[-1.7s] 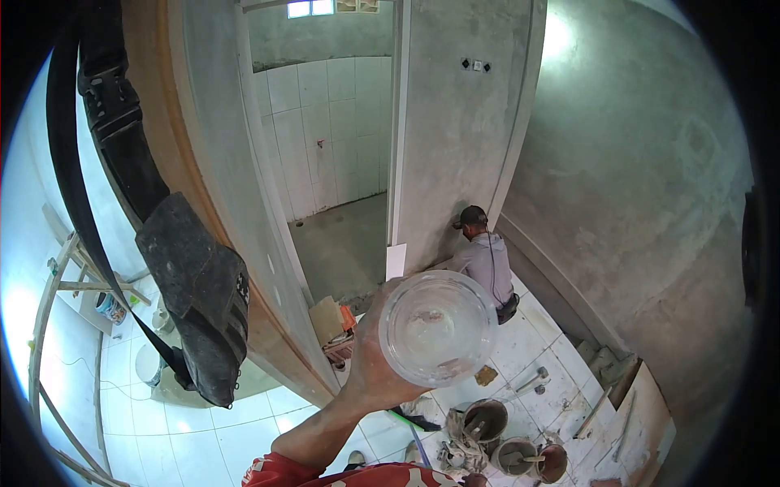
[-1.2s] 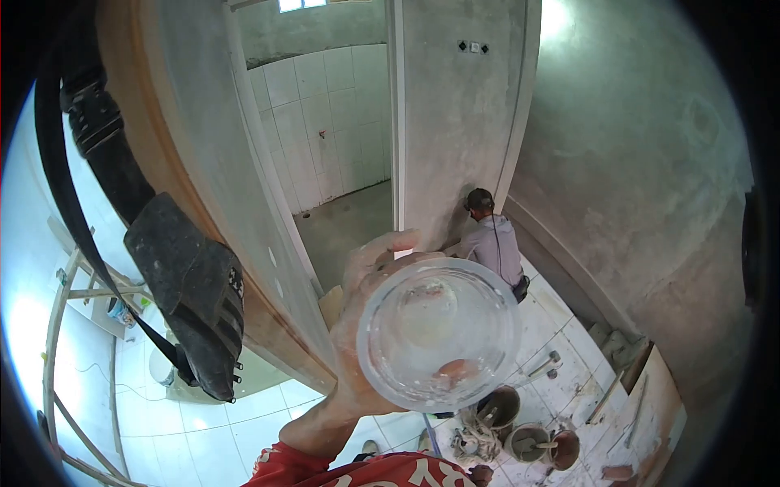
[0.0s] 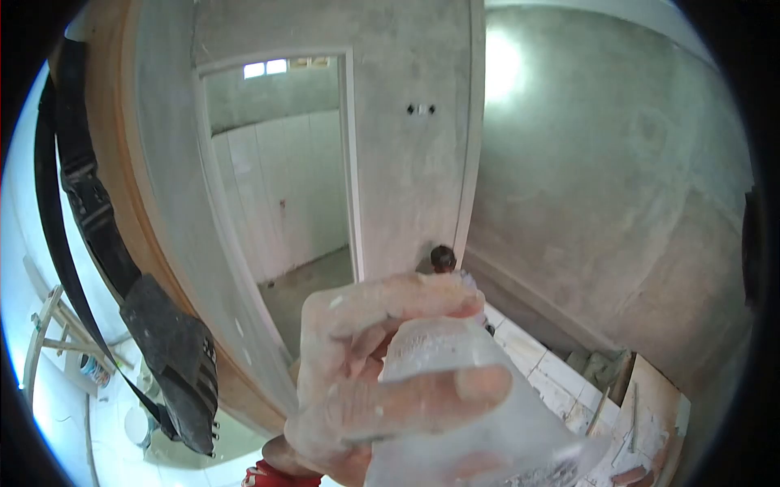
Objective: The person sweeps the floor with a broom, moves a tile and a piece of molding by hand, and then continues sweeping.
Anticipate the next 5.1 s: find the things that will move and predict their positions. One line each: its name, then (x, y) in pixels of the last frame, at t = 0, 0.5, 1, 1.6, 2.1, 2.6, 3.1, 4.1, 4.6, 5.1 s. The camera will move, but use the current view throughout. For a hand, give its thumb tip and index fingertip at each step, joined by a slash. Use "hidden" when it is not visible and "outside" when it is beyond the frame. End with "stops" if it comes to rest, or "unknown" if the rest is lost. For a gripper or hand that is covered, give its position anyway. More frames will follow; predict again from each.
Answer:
clear plastic cup: (469, 414) (442, 409) (418, 404) (432, 463) (400, 446) (411, 446) (415, 452) (453, 472) (450, 470) (482, 472)
red drinking straw: hidden hidden hidden (458, 437) (446, 438) (440, 448) (437, 453) (445, 469) (449, 476) (487, 470)

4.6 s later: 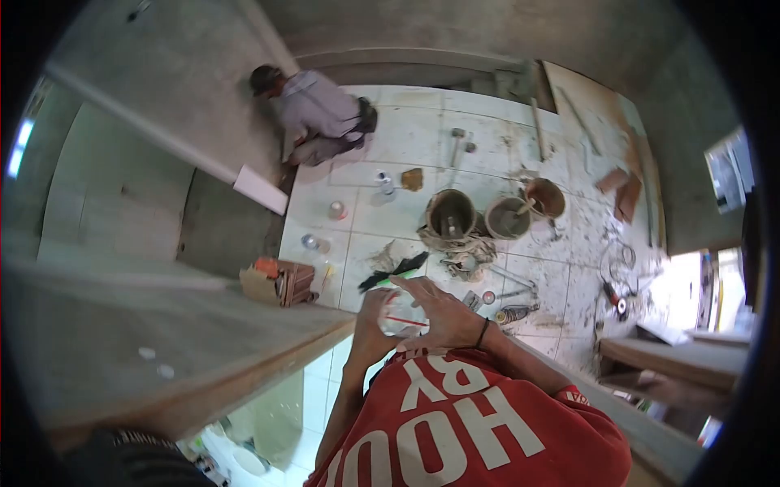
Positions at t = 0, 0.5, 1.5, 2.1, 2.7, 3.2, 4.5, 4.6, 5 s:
clear plastic cup: (401, 314) (453, 268) (491, 305) (454, 268) (354, 340) (340, 368) (354, 294) (354, 281) (358, 231)
red drinking straw: (406, 321) (456, 263) (493, 302) (459, 263) (347, 341) (335, 364) hidden hidden hidden
green broom with purple handle: (397, 278) (397, 278) (397, 278) (397, 278) (397, 278) (405, 299) (530, 276) (538, 284) (524, 292)
left hand: (416, 330)/(395, 292) (384, 375)/(376, 374) outside/(371, 457) (394, 369)/(393, 356) (375, 347)/(353, 329) (357, 372)/(338, 364) (371, 300)/(360, 287) (372, 298)/(361, 285) (370, 240)/(366, 228)
right hand: (406, 344)/(399, 281) (451, 288)/(464, 250) (480, 308)/(503, 294) (448, 283)/(470, 256) (355, 342)/(352, 306) (427, 323)/(422, 316) (523, 286)/(524, 294) (531, 292)/(529, 301) (525, 305)/(517, 313)

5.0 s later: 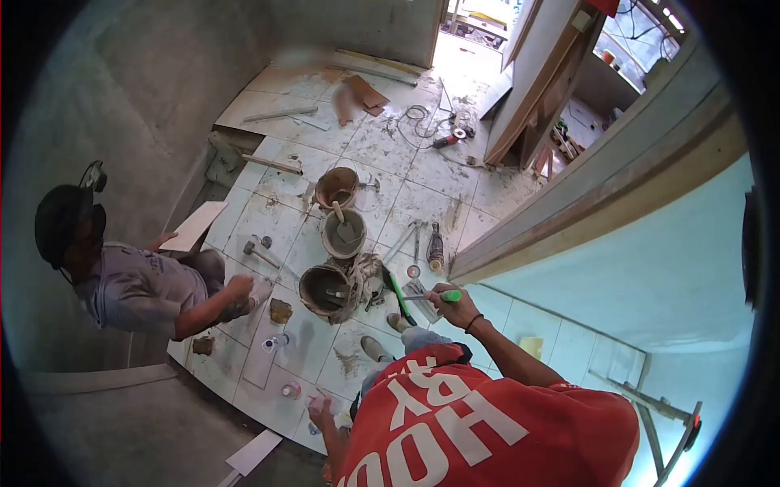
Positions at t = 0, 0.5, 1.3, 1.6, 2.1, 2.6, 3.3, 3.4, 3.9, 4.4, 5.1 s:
clear plastic cup: (318, 404) (315, 360) (321, 272) (339, 228) (378, 126) (433, 84) (562, 120) (570, 120) (592, 126) (607, 132) (639, 140)
green broom with purple handle: (417, 298) (439, 304) (470, 192) (484, 181) (512, 122) (540, 135) (617, 193) (612, 197) (611, 196) (604, 198) (662, 188)
left hand: (329, 397)/(317, 396) (331, 360)/(313, 349) (337, 279)/(321, 266) (352, 236)/(339, 225) (385, 131)/(380, 127) (440, 90)/(434, 88) (562, 125)/(561, 123) (570, 126)/(570, 123) (593, 131)/(591, 128) (607, 137)/(607, 133) (640, 145)/(638, 138)
right hand: (429, 296)/(434, 300) (476, 316)/(464, 316) (475, 257)/(471, 253) (479, 239)/(478, 240) (491, 147)/(491, 148) (512, 145)/(512, 150) (598, 193)/(602, 199) (595, 199)/(598, 204) (598, 191)/(599, 198) (593, 190)/(592, 196) (654, 191)/(654, 194)

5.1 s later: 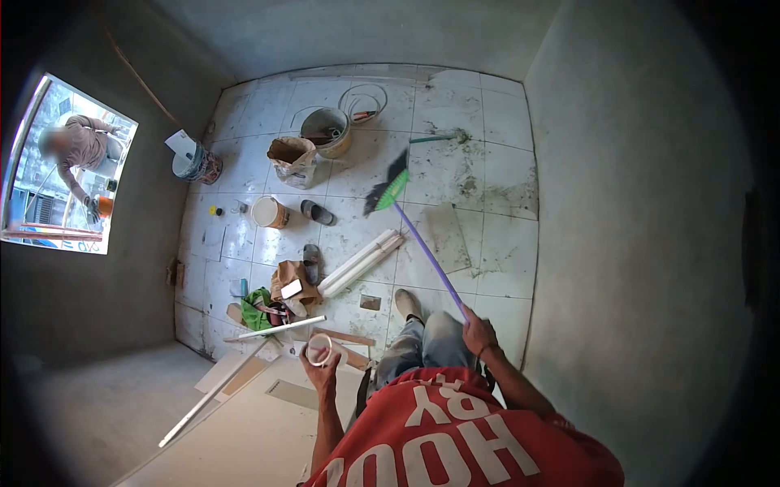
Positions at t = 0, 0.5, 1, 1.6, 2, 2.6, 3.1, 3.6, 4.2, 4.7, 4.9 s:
clear plastic cup: (319, 351) (301, 327) (311, 269) (293, 228) (296, 271) (286, 246) (310, 236) (355, 148) (407, 65) (386, 65) (375, 64)
green broom with purple handle: (429, 256) (378, 169) (479, 179) (488, 230) (493, 242) (485, 202) (490, 228) (441, 67) (500, 53) (508, 94) (505, 82)
left hand: (339, 356)/(310, 345) (322, 315)/(293, 310) (332, 254)/(302, 250) (311, 223)/(291, 208) (307, 268)/(287, 252) (301, 250)/(283, 227) (327, 231)/(306, 214) (376, 134)/(352, 130) (424, 52)/(401, 48) (404, 52)/(384, 48) (394, 53)/(379, 47)
right hand: (467, 323)/(465, 306) (406, 182)/(407, 185) (502, 216)/(501, 207) (490, 269)/(494, 263) (482, 285)/(490, 276) (481, 251)/(485, 242) (491, 281)/(495, 273) (476, 85)/(471, 85) (522, 70)/(519, 67) (518, 110)/(518, 111) (509, 100)/(510, 100)

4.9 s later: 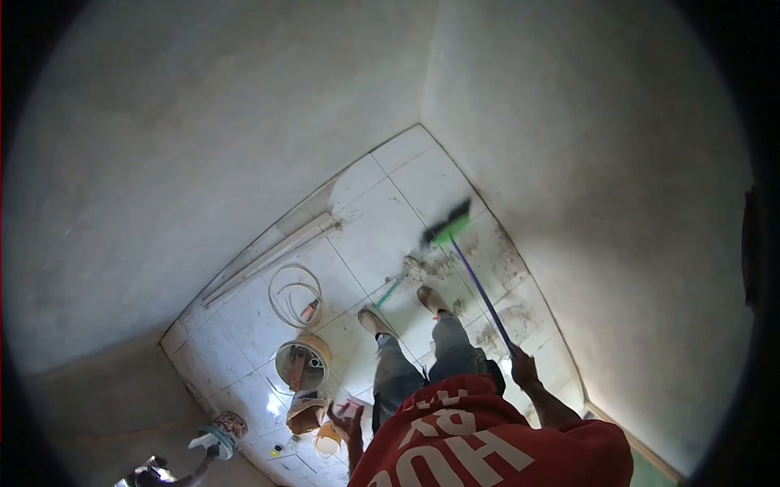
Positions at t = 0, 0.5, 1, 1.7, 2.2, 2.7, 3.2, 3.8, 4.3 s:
clear plastic cup: (346, 409) (311, 368) (377, 281) (415, 224) stops
red drinking straw: hidden (309, 369) (368, 289) (415, 223) stops
green broom with purple handle: (481, 292) (453, 245) (484, 339) (486, 301) (485, 305) (491, 295) (381, 254) (352, 307) (313, 319)
hammer with green handle: (394, 287) (394, 287) (394, 287) (394, 287) (394, 287) (397, 288) (354, 335) (346, 413) (360, 407)
left hand: (362, 407)/(332, 400) (329, 371)/(308, 352) (389, 281)/(381, 262) (427, 230)/(423, 215) (409, 266)/(403, 258) (401, 278)/(397, 278) (357, 335)/(350, 339) (343, 403)/(345, 411) (360, 404)/(363, 410)
right hand: (513, 356)/(510, 344) (469, 294)/(468, 285) (480, 377)/(488, 374) (493, 334)/(496, 333) (493, 343)/(497, 341) (491, 346)/(499, 345) (408, 289)/(405, 278) (389, 337)/(385, 328) (340, 336)/(334, 326)

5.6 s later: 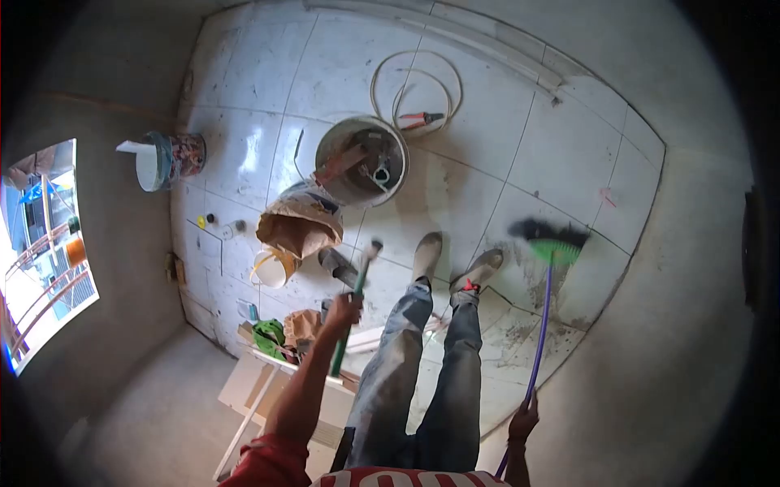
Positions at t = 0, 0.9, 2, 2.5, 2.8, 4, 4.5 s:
green broom with purple handle: (544, 323) (555, 252) (571, 202) (571, 199) (574, 196) (567, 180) (493, 123)
hammer with green handle: (356, 296) (355, 200) (343, 203) stops
coiled white cable: (416, 91) (416, 91) (456, 73) (394, 181) (393, 145) (382, 128) (369, 126)
orange-handled pliers: (420, 119) (420, 119) (445, 125) (344, 173) (359, 139) (379, 153) (379, 153)
left hand: (361, 297)/(360, 303) (364, 208)/(358, 197) (454, 99)/(449, 98) (330, 127)/(337, 131) (332, 115)/(344, 123) (354, 136)/(341, 133) (354, 134)/(356, 139)
right hand: (528, 396)/(536, 385) (554, 326)/(563, 314) (593, 245)/(591, 242) (597, 242)/(595, 236) (598, 256)/(598, 243) (554, 210)/(560, 206) (470, 146)/(468, 137)

